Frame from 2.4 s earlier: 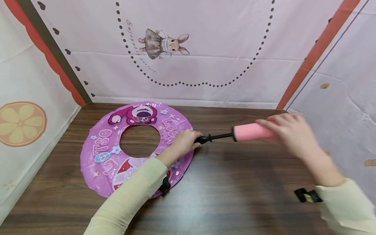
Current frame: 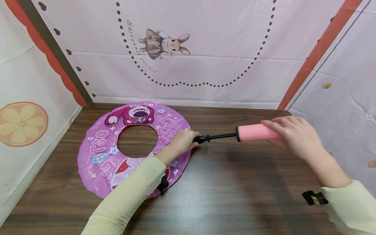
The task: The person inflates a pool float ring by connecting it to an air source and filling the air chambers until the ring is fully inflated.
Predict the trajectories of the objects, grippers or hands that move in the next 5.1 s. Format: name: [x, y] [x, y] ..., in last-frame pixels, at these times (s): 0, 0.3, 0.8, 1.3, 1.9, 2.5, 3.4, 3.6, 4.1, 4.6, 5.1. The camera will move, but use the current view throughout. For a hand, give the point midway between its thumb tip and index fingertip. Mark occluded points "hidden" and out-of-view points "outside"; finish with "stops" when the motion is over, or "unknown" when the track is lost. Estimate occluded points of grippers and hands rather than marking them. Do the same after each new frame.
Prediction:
pink hand air pump: [253, 133] [257, 131] [224, 137] [240, 134] [238, 135] [225, 137] [244, 133] [228, 136] [228, 137] [264, 130] [224, 137]
right hand: [264, 132] [267, 129] [231, 136] [251, 134] [251, 132] [232, 136] [258, 130] [238, 134] [236, 137] [273, 129] [232, 135]

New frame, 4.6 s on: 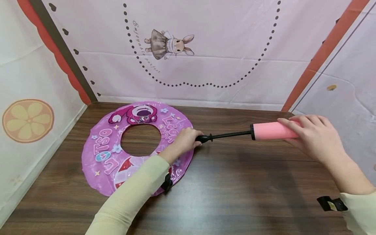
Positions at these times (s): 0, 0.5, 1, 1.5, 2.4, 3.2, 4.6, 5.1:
pink hand air pump: [267, 131] [227, 137] [240, 136] [256, 133] [252, 135] [226, 137] [227, 136] [261, 130]
right hand: [277, 129] [235, 135] [251, 135] [266, 131] [264, 133] [234, 134] [234, 134] [274, 131]

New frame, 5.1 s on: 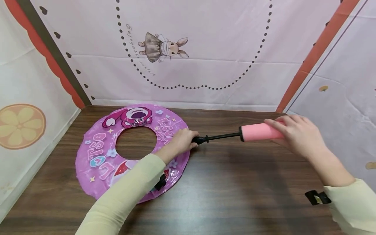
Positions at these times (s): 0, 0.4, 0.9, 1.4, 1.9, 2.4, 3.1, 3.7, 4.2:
pink hand air pump: [256, 132] [232, 137] [223, 140] [257, 132] [222, 136] [237, 136] [224, 138] [246, 134] [228, 136]
right hand: [268, 132] [244, 133] [231, 139] [266, 133] [230, 134] [249, 134] [232, 136] [256, 133] [237, 133]

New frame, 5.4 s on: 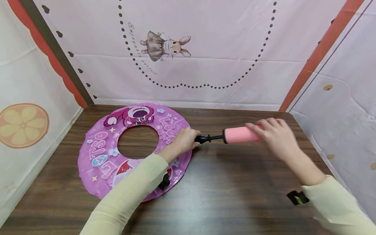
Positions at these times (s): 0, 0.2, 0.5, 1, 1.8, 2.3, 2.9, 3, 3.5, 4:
pink hand air pump: [239, 134] [227, 136] [225, 139] [251, 136] [221, 138] [254, 135] [223, 140] [222, 139] [248, 135] [229, 138]
right hand: [252, 131] [235, 135] [232, 139] [263, 135] [229, 137] [265, 135] [230, 140] [229, 139] [259, 135] [237, 137]

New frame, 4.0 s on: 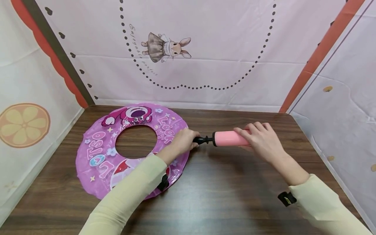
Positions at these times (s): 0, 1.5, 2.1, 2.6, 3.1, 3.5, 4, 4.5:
pink hand air pump: [229, 138] [222, 138] [255, 131] [226, 136] [235, 136] [251, 134] [221, 138] [255, 133]
right hand: [236, 138] [229, 137] [264, 131] [233, 134] [245, 136] [260, 134] [227, 139] [264, 133]

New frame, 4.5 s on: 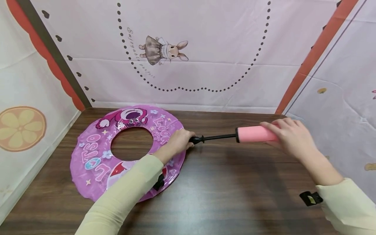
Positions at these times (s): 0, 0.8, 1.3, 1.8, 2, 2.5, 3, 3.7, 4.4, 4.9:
pink hand air pump: [252, 134] [219, 139] [252, 132] [220, 138] [218, 139] [244, 134] [226, 140] [236, 139] [221, 140] [228, 138]
right hand: [260, 134] [226, 138] [262, 133] [228, 137] [225, 140] [254, 134] [234, 140] [246, 139] [226, 140] [237, 137]

